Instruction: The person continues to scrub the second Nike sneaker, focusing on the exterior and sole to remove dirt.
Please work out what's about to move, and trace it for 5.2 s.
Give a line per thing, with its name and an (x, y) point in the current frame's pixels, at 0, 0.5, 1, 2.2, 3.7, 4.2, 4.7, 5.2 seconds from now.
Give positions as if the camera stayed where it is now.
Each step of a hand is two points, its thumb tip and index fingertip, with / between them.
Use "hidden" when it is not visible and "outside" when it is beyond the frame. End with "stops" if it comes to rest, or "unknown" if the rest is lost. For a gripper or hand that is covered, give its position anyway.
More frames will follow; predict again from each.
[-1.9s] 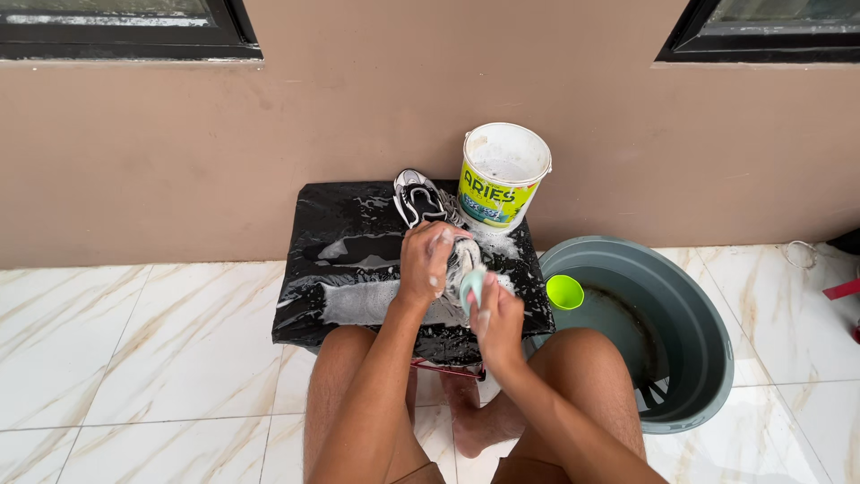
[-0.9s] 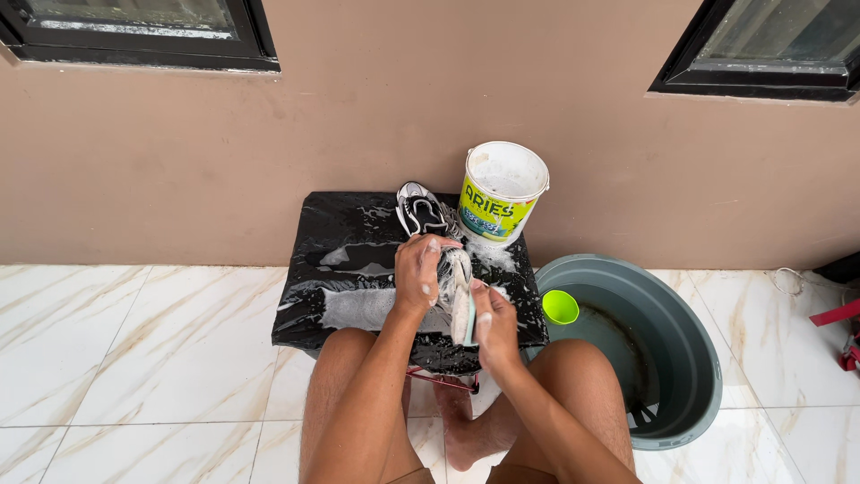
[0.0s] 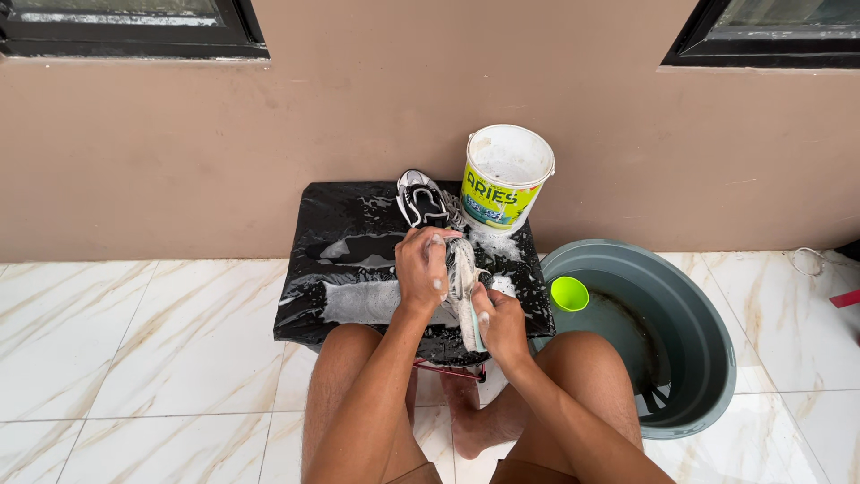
soapy black and white sneaker: (460, 273) (460, 281) (469, 286) (452, 275) (453, 277) (446, 287) (458, 286) (454, 277)
mint green scrub brush: (473, 324) (473, 276) (484, 273) (468, 306) (462, 317) (460, 280) (476, 266) (468, 316)
left hand: (443, 238)/(463, 236) (443, 240)/(462, 238) (460, 242)/(475, 246) (434, 234)/(456, 237) (434, 242)/(455, 240) (434, 243)/(456, 241) (447, 243)/(465, 241) (438, 241)/(459, 238)
right hand: (474, 287)/(474, 317) (485, 241)/(484, 273) (500, 230)/(487, 266) (470, 276)/(471, 303) (478, 297)/(459, 318) (478, 257)/(459, 285) (498, 243)/(474, 267) (488, 294)/(466, 319)

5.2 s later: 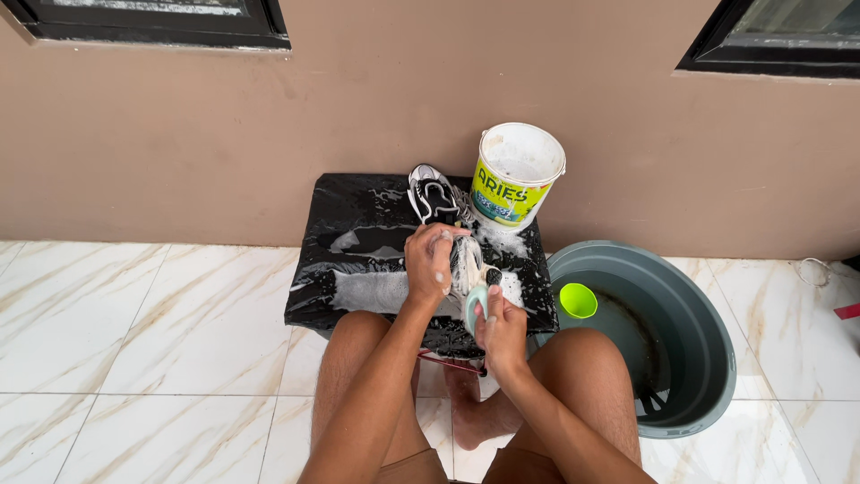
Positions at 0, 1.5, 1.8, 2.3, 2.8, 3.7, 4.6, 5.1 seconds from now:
mint green scrub brush: (476, 308) (472, 306) (475, 280) (480, 277) (475, 293) (474, 256) (487, 267) (491, 273)
left hand: (450, 233)/(471, 231) (455, 231)/(474, 236) (452, 227)/(473, 230) (463, 230)/(482, 233) (458, 229)/(475, 233) (452, 227)/(466, 227) (461, 219)/(482, 221) (469, 228)/(485, 234)
right hand: (496, 287)/(474, 311) (494, 286)/(480, 316) (488, 249)/(492, 284) (488, 245)/(495, 277) (488, 266)/(477, 292) (486, 226)/(485, 263) (515, 234)/(502, 267) (517, 240)/(498, 268)

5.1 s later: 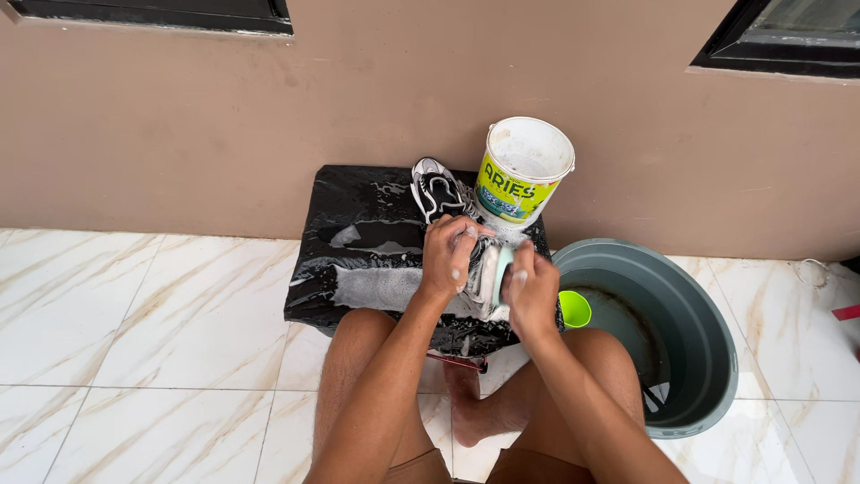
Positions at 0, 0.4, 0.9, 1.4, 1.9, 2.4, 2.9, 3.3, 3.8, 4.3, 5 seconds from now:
soapy black and white sneaker: (477, 274) (483, 272) (480, 273) (468, 267) (466, 270) (464, 278) (469, 274) (457, 274) (461, 276) (467, 271) (469, 261)
mint green scrub brush: (499, 274) (485, 322) (502, 249) (482, 303) (478, 300) (474, 268) (488, 305) (473, 270) (479, 263) (468, 310) (564, 184)
left hand: (478, 228)/(495, 234) (475, 232)/(493, 239) (473, 223)/(488, 233) (448, 223)/(468, 223) (450, 229)/(467, 228) (454, 232)/(471, 232) (457, 236)/(473, 235) (449, 229)/(461, 232) (456, 228)/(472, 230) (444, 224)/(464, 222) (452, 219)/(437, 224)
right hand: (526, 240)/(506, 269) (507, 288)/(497, 328) (530, 211)/(513, 242) (500, 270)/(488, 301) (495, 264)/(491, 295) (487, 232)/(481, 255) (497, 270)/(494, 292) (488, 245)/(479, 273) (486, 248)/(475, 273) (485, 294)/(466, 315) (580, 157)/(564, 179)

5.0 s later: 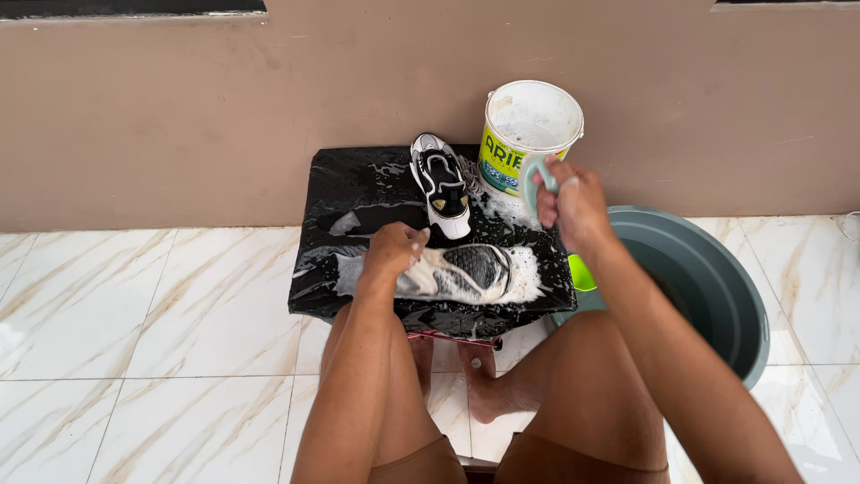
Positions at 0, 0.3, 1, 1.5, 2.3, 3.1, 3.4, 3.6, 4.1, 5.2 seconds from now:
soapy black and white sneaker: (450, 273) (446, 271) (432, 292) (431, 299) (442, 292) (471, 282) (472, 280) (467, 277) (441, 258) (425, 259)
mint green scrub brush: (536, 186) (516, 114) (491, 120) (476, 124) (462, 293) (470, 303) (473, 301) (477, 297) (490, 281) (458, 311)
left hand: (427, 231)/(415, 236) (447, 220)/(438, 219) (462, 236)/(458, 237) (465, 291)/(437, 259) (417, 341)/(405, 270) (479, 254)/(450, 257) (514, 257)/(494, 245) (506, 252)/(487, 252) (436, 224)/(406, 186) (393, 219)/(388, 201)
right hand: (549, 156)/(536, 180) (519, 83)/(508, 107) (481, 164)/(492, 174) (474, 111)/(480, 120) (456, 290)/(465, 297) (463, 305)/(474, 308) (469, 303)/(478, 303) (469, 301)/(478, 303) (494, 264)/(497, 277) (465, 291)/(448, 312)

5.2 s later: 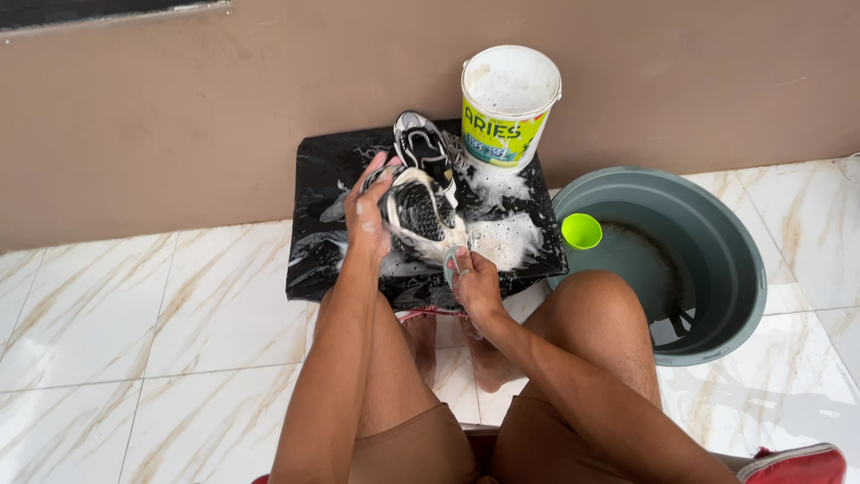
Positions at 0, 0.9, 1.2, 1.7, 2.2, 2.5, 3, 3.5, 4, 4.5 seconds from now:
mint green scrub brush: (456, 266) (447, 199) (452, 220) (452, 193) (453, 246) (454, 190) (454, 241) (457, 224) (458, 204) (451, 263)
left hand: (386, 175)/(381, 156) (412, 166)/(409, 169) (420, 168)/(414, 170) stops
right hand: (463, 246)/(446, 268) (467, 178)/(443, 193) (462, 213)/(447, 237) (470, 169)/(452, 198) (465, 230)/(447, 262) (473, 160)/(455, 193) (467, 229)/(448, 262) (478, 214)/(451, 245) (460, 194)/(446, 225) (454, 255)/(445, 284)

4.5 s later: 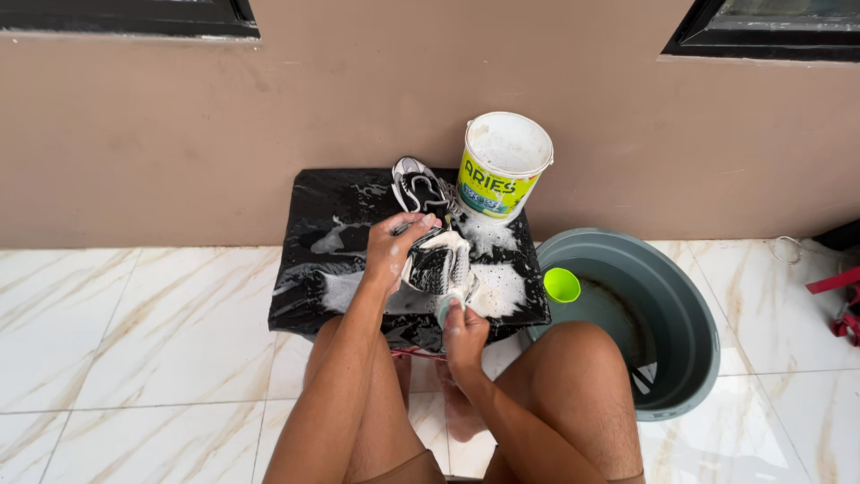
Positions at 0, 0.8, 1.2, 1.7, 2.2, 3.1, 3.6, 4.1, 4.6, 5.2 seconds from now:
mint green scrub brush: (449, 308) (464, 255) (470, 263) (462, 290) (457, 293) (463, 261) (460, 297) (468, 245) (469, 243) (466, 280)
right hand: (453, 300)/(442, 328) (485, 237)/(464, 260) (491, 236)/(473, 259) (480, 282)/(453, 309) (461, 288)/(448, 312) (479, 254)/(450, 279) (478, 288)/(450, 316) (473, 232)/(456, 263) (482, 234)/(459, 259) (476, 271)/(455, 297)

